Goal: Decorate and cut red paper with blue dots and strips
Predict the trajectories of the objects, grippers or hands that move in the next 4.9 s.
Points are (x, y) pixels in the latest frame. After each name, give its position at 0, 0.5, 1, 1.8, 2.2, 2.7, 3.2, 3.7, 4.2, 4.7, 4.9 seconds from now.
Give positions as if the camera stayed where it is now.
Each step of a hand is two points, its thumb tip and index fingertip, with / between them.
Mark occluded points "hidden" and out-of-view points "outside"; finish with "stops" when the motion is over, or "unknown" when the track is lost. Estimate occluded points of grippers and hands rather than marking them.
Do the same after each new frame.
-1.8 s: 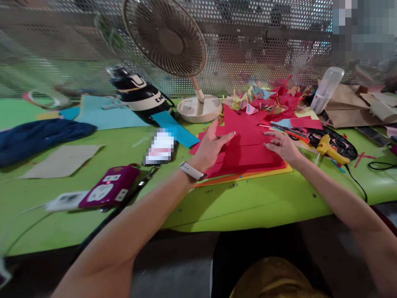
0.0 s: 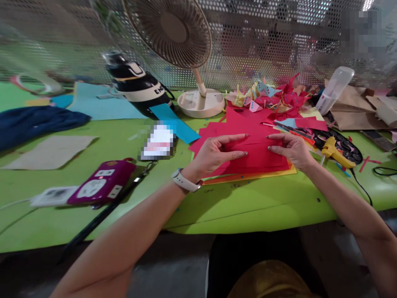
red paper sheet: (253, 144) (254, 145) (255, 143) (252, 141) (252, 145) (253, 143) (251, 143) (253, 144) (252, 144) (251, 151) (252, 153)
left hand: (247, 154)/(247, 136) (247, 153)/(246, 136) (244, 148)/(243, 138) (239, 143)/(239, 143) (239, 144)/(237, 144) (237, 140)/(233, 141) (237, 140)/(232, 140) (237, 140)/(235, 142) (237, 140)/(235, 142) (244, 148)/(238, 151) (244, 151)/(238, 155)
right hand: (267, 149)/(266, 139) (270, 146)/(269, 136) (271, 144)/(272, 139) (277, 141)/(279, 137) (277, 141)/(279, 136) (276, 141)/(276, 131) (274, 142)/(274, 131) (275, 142)/(276, 133) (276, 141)/(276, 134) (270, 147)/(270, 144) (271, 149)/(269, 147)

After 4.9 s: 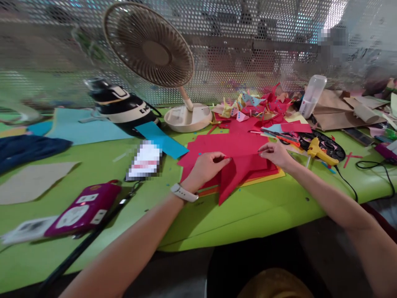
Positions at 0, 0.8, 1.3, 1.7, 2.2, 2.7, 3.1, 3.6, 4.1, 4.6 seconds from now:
left hand: (233, 159)/(228, 164) (235, 159)/(228, 163) (233, 158)/(238, 153) (241, 159)/(259, 151) (233, 163)/(248, 156) (209, 164)/(229, 157) (205, 165)/(228, 157) (207, 164)/(228, 156) (213, 159)/(227, 149) (251, 155)/(249, 150)

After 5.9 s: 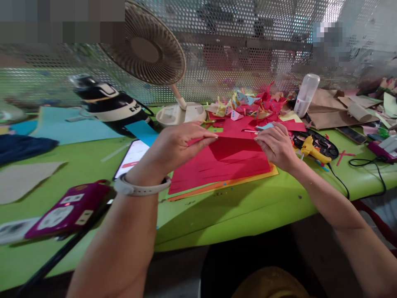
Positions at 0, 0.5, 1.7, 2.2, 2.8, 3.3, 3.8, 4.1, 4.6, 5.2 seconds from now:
red paper sheet: (234, 145) (237, 123) (221, 150) (220, 148) (218, 147) (219, 145) stops
black utility knife: hidden hidden (271, 133) (270, 128) (255, 139) (256, 147) (257, 150) (258, 151) (257, 152) (254, 153)
right hand: (256, 140)/(253, 142) (265, 128)/(264, 131) (280, 133)/(281, 132) (281, 133)/(278, 129) (268, 143)/(261, 138) (265, 149)/(259, 145) (265, 152)/(258, 148) (265, 153)/(258, 149) (263, 155)/(257, 152) (259, 156)/(252, 153)

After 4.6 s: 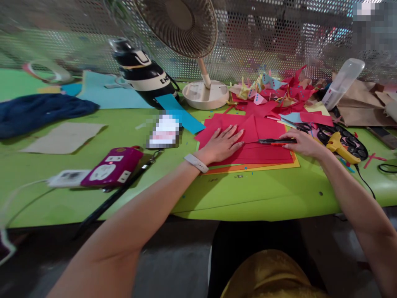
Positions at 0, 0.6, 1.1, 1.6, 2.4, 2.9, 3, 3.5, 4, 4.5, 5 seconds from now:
black utility knife: (277, 142) (274, 142) (272, 141) (275, 139) (271, 134) (272, 136) (272, 135) (270, 132) (269, 128) (270, 137) (269, 141)
right hand: (284, 145)/(277, 141) (280, 146)/(273, 142) (278, 145)/(271, 140) (281, 143)/(273, 138) (281, 138)/(271, 132) (277, 140)/(270, 135) (278, 140)/(271, 134) (279, 136)/(270, 131) (281, 134)/(272, 127) (277, 140)/(268, 134) (275, 144)/(267, 138)

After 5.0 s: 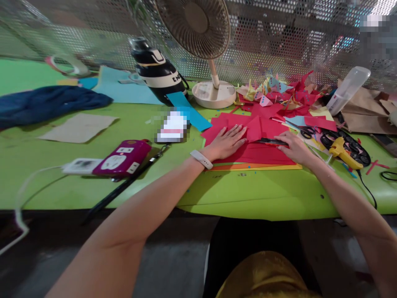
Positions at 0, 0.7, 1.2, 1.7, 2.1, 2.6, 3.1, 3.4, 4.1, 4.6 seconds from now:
black utility knife: (272, 142) (271, 144) (268, 145) (268, 143) (265, 143) (264, 143) (264, 145) (263, 146) (258, 148) (255, 147)
left hand: (246, 140)/(246, 128) (245, 141)/(247, 130) (243, 136)/(244, 123) (234, 139)/(240, 134) (234, 138)/(239, 133) (234, 137)/(239, 133) stops
right hand: (278, 146)/(270, 139) (278, 148)/(269, 142) (279, 148)/(269, 142) (277, 147)/(268, 141) (273, 147)/(265, 141) (273, 148)/(265, 142) (271, 149)/(265, 145) (269, 150)/(263, 145) (265, 152)/(258, 147) (263, 151)/(254, 147)

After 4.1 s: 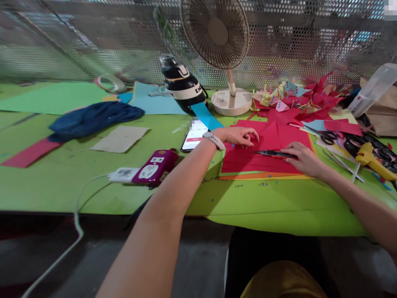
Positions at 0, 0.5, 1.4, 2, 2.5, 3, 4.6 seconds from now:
red paper sheet: (264, 137) (263, 137) (263, 136) (263, 136) (263, 139) (260, 138) (283, 127)
black utility knife: (277, 154) (273, 153) (269, 154) (265, 154) (260, 156) (296, 130) (302, 133)
right hand: (284, 158)/(276, 153) (281, 158)/(272, 153) (278, 159)/(269, 154) (275, 158)/(267, 154) (276, 159)/(267, 154) (303, 138)/(296, 133) (299, 135)/(294, 126)

